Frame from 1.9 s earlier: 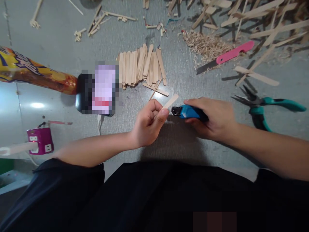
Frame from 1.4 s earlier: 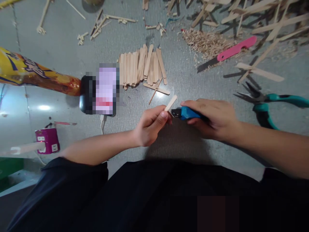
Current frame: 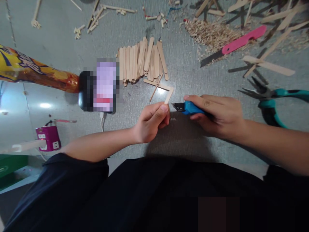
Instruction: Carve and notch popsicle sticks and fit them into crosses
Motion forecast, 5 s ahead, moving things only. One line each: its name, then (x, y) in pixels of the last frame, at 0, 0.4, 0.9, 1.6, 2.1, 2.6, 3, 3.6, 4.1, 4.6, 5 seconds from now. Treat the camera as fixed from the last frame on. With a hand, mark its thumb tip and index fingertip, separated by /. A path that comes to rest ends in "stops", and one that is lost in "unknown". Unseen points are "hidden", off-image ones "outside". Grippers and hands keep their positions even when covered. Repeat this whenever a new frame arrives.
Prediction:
wooden popsicle stick: (167, 101) (168, 102) (171, 108) (167, 100) (168, 101) (170, 106) (166, 99) (169, 104) (169, 105) (169, 106) (169, 107)
left hand: (168, 109)/(164, 125) (170, 111)/(165, 127) (175, 116)/(166, 131) (169, 108)/(163, 125) (168, 110)/(165, 127) (173, 113)/(168, 130) (169, 107)/(164, 124) (174, 112)/(165, 128) (171, 112)/(166, 128) (173, 113)/(166, 128) (173, 115)/(164, 128)

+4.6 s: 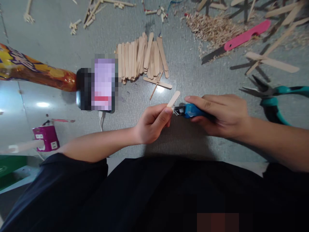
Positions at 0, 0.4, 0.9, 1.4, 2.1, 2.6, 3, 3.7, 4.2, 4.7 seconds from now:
wooden popsicle stick: (170, 104) (170, 106) (171, 111) (170, 110) (167, 102) (168, 104) (167, 103) (170, 106) (170, 100) (168, 100)
left hand: (174, 111)/(166, 127) (174, 114)/(165, 128) (175, 120)/(169, 133) (174, 118)/(168, 133) (172, 112)/(165, 127) (173, 114)/(165, 128) (172, 114)/(165, 128) (175, 116)/(166, 130) (175, 110)/(165, 124) (175, 109)/(167, 124)
right hand: (190, 119)/(182, 100) (190, 119)/(183, 100) (191, 123)/(179, 106) (189, 123)/(179, 110) (188, 119)/(183, 100) (188, 118)/(180, 100) (186, 117)/(181, 100) (189, 121)/(179, 102) (194, 116)/(177, 110) (189, 117)/(178, 108)

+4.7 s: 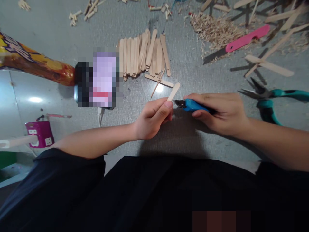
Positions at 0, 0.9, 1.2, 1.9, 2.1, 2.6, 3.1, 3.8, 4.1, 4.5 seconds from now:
wooden popsicle stick: (170, 98) (171, 97) (170, 97) (171, 98) (171, 100) (174, 106) (172, 99) (172, 100) (174, 107) (173, 106)
left hand: (177, 107)/(168, 122) (177, 107)/(170, 119) (176, 106)/(170, 119) (179, 106)/(167, 121) (178, 108)/(166, 124) (181, 116)/(166, 130) (175, 109)/(165, 124) (179, 109)/(164, 125) (182, 117)/(161, 129) (182, 117)/(162, 127)
right hand: (189, 116)/(179, 106) (192, 116)/(180, 105) (192, 113)/(182, 102) (191, 115)/(180, 104) (191, 116)/(180, 104) (190, 121)/(180, 107) (185, 117)/(184, 98) (190, 117)/(181, 104) (193, 122)/(180, 105) (189, 120)/(180, 104)

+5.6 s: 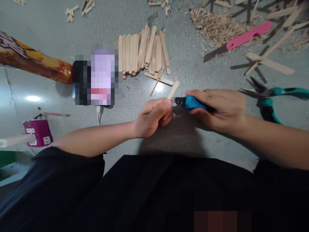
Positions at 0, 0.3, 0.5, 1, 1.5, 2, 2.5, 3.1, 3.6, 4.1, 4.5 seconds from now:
blue utility knife: (197, 104) (198, 105) (199, 106) (201, 96) (199, 101) (201, 99) (199, 100) (199, 103) (199, 104) (198, 101) (199, 101)
left hand: (177, 103)/(160, 120) (181, 108)/(161, 122) (181, 110)/(160, 122) (176, 96)/(163, 114) (177, 98)/(169, 114) (174, 97)/(169, 112) (177, 98)/(168, 112) (177, 100)/(166, 119) (180, 102)/(164, 121) (178, 98)/(165, 115) (174, 96)/(158, 117)
right hand: (189, 113)/(181, 98) (191, 115)/(181, 98) (190, 114)/(178, 103) (199, 103)/(191, 109) (193, 109)/(180, 99) (195, 105)/(183, 97) (193, 106)/(182, 99) (193, 111)/(181, 100) (193, 112)/(181, 102) (185, 110)/(184, 95) (192, 110)/(182, 99)

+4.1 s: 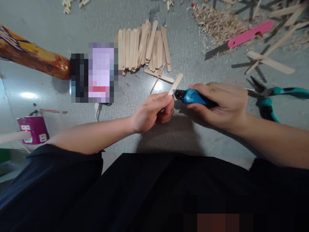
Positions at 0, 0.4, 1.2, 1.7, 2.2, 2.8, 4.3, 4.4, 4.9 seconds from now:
wooden popsicle stick: (172, 91) (169, 92) (171, 95) (170, 92) (168, 91) (173, 99) (170, 94) (171, 95) (174, 98)
left hand: (179, 95)/(165, 113) (175, 93)/(158, 115) (173, 98)/(155, 112) (170, 94)/(153, 107) (172, 90)/(154, 108) (177, 107)/(160, 119) (174, 100)/(160, 116) (173, 102)/(161, 117) (175, 107)/(160, 119)
right hand: (186, 108)/(185, 93) (192, 108)/(183, 97) (184, 110)/(184, 91) (183, 109)/(188, 87) (190, 108)/(187, 92) (195, 114)/(185, 102) (187, 110)/(183, 95) (189, 111)/(184, 97) (192, 113)/(181, 101)

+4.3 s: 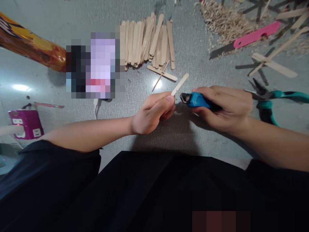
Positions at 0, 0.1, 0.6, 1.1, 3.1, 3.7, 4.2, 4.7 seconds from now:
wooden popsicle stick: (174, 92) (175, 93) (178, 96) (176, 92) (179, 118) (178, 110) (178, 104) (179, 101)
blue utility knife: (204, 102) (204, 101) (205, 104) (206, 106) hidden hidden (277, 53) (225, 90)
left hand: (178, 98)/(162, 115) (177, 100)/(163, 115) (179, 106)/(162, 118) (179, 101)/(163, 114) (178, 115)/(177, 117) (174, 107)/(178, 102) (171, 135)/(183, 114) (174, 135)/(190, 108)
right hand: (190, 110)/(186, 94) (192, 111)/(187, 96) (194, 112)/(185, 99) (198, 112)/(186, 105) unknown

